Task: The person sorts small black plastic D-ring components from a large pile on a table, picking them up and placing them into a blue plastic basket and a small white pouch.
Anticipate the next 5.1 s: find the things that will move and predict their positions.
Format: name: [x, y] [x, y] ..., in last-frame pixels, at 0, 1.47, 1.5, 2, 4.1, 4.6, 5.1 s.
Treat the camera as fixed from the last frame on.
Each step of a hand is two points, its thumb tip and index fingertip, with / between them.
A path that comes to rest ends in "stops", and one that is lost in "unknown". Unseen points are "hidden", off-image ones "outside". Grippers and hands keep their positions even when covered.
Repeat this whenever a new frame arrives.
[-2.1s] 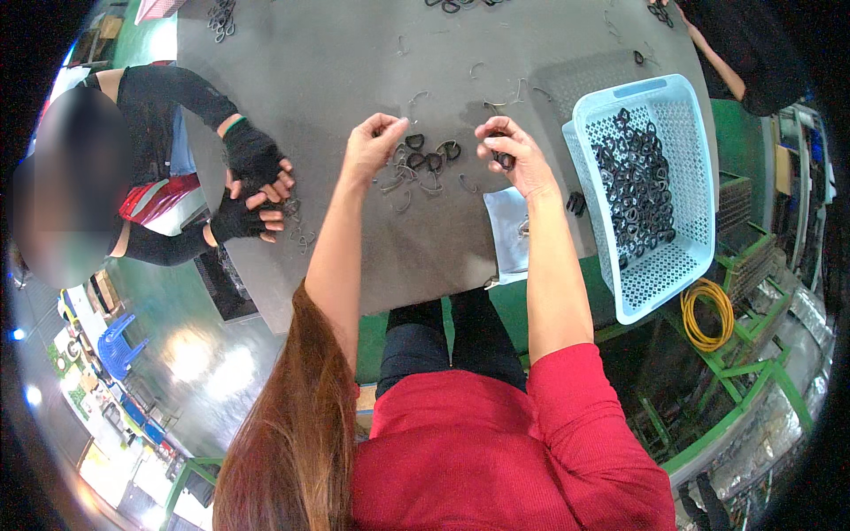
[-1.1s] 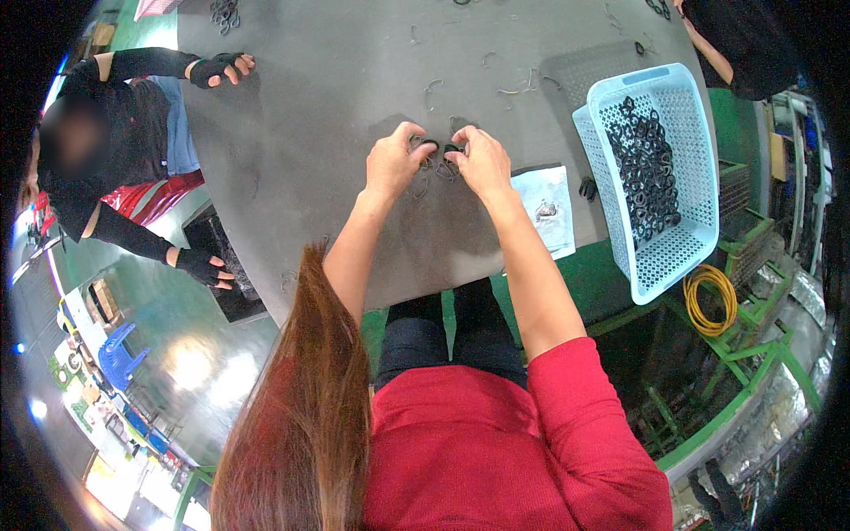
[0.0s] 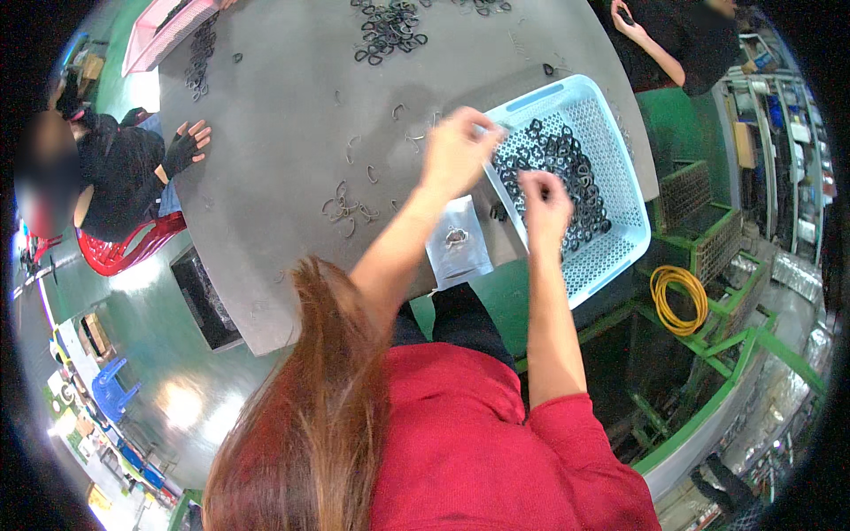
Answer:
bunch of thin plastic trimmings: [347, 208] [347, 208] [330, 210] [231, 283] hidden hidden hidden
left hand: [505, 137]/[491, 129] [406, 186]/[401, 160] [390, 181]/[382, 156] [296, 226]/[276, 206] [219, 308]/[200, 299] [384, 212]/[389, 177] [505, 205]/[501, 206]
right hand: [523, 178]/[527, 178] [543, 214]/[539, 208] [543, 214]/[539, 208] [558, 212]/[560, 205] unknown

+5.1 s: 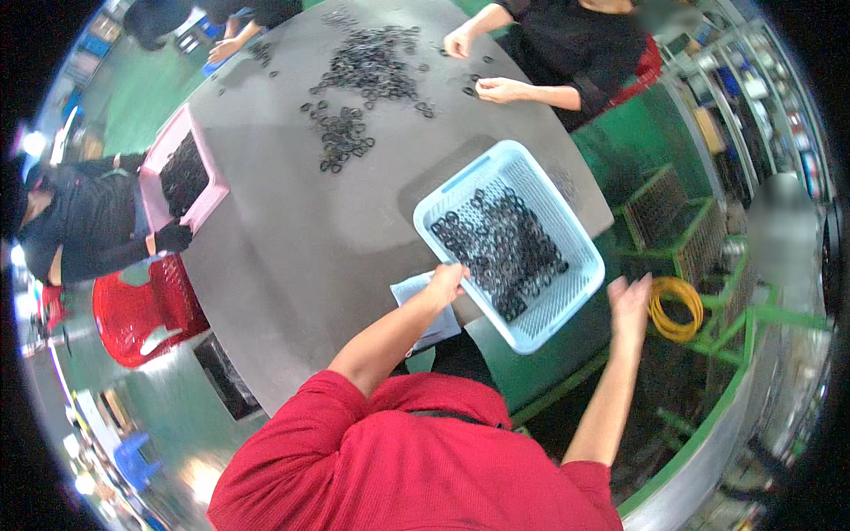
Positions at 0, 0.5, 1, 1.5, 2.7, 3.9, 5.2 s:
light blue plastic basket: [510, 244] [356, 137] [167, 117] [148, 156] [514, 224] [477, 171] [477, 171]
batch of sorted black D-rings: [505, 250] [389, 154] [201, 118] [190, 173] [190, 173] [190, 173] hidden
small heap of black D-rings: [340, 134] [340, 134] [340, 134] [340, 134] [340, 134] [344, 155] [358, 211]
left hand: [470, 271]/[468, 272] [315, 211]/[326, 195] [212, 155]/[216, 148] [206, 128]/[206, 122] [455, 324]/[453, 309] [339, 149]/[344, 139] [338, 138]/[331, 131]
right hand: [614, 296]/[634, 294] [468, 183]/[507, 137] [159, 115]/[140, 79] [136, 184]/[102, 205] [559, 280]/[575, 267] [344, 149]/[347, 139] [364, 134]/[367, 132]

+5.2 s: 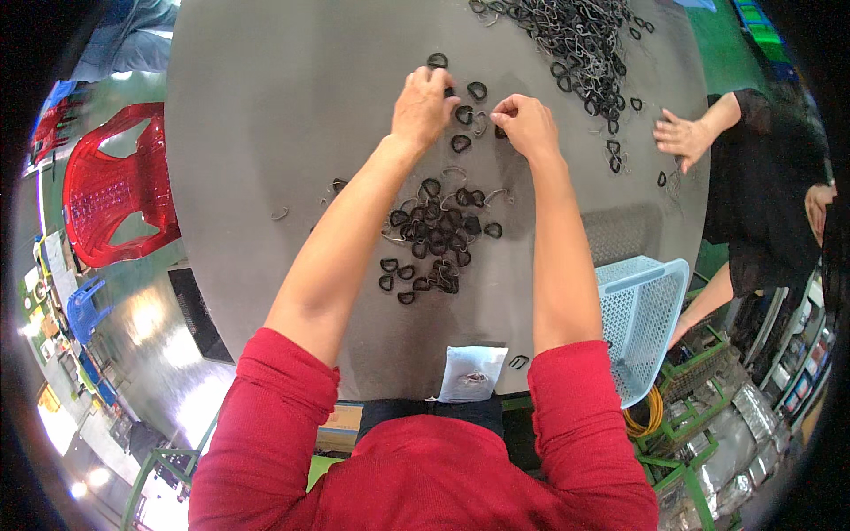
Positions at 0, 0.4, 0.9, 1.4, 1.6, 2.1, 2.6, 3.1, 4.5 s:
black D-ring: [460, 143] [460, 143] [460, 143] [459, 139] [339, 177] hidden hidden hidden hidden
left hand: [455, 99]/[449, 81] [415, 96]/[417, 93] [441, 118]/[433, 112] [455, 140]/[444, 129] [349, 173]/[353, 171] [430, 184]/[412, 173] [391, 174]/[399, 179] [466, 193]/[453, 181] [400, 189]/[395, 196]
right hand: [497, 113]/[501, 111] [502, 131]/[514, 126] [482, 90]/[500, 85] [448, 59]/[462, 55] [433, 69]/[445, 65] [460, 141]/[484, 130] [484, 193]/[495, 187] [554, 139]/[551, 134] [490, 117]/[502, 118]

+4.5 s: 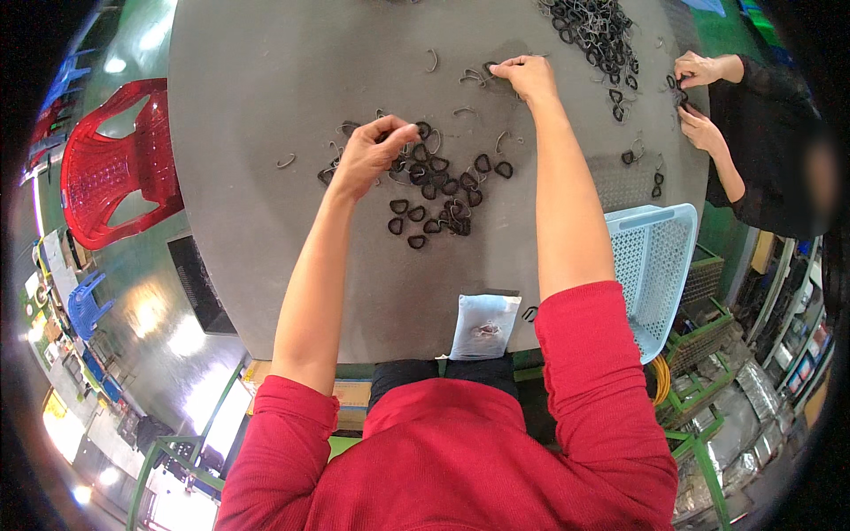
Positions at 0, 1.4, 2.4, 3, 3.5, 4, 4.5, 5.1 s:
left hand: [408, 127]/[402, 137] [626, 280]/[621, 256] [374, 141]/[378, 121] [406, 119]/[409, 117] [398, 128]/[388, 110] [385, 143]/[383, 131] [385, 167]/[381, 162] [422, 167]/[410, 158]
right hand: [493, 66]/[504, 69] [532, 285]/[539, 278] [506, 154]/[504, 141] [444, 154]/[453, 143] [422, 113]/[434, 102] [425, 130]/[438, 121] [446, 169]/[454, 156] [460, 159]/[474, 158]

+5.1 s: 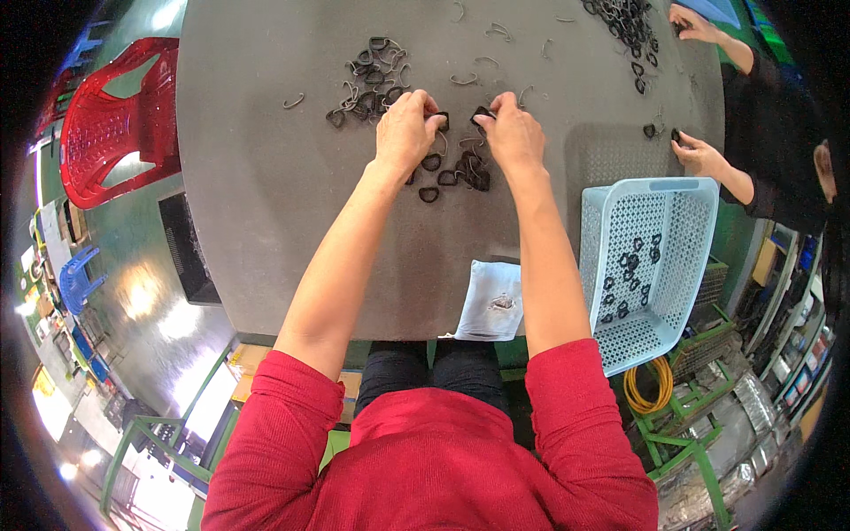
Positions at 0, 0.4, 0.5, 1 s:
left hand: [441, 118]/[429, 108] [493, 119]/[480, 112] [591, 172]/[581, 160] [477, 127]/[466, 109]
right hand: [482, 113]/[497, 115] [533, 145]/[544, 146] [615, 201]/[618, 205] [550, 193]/[559, 178]

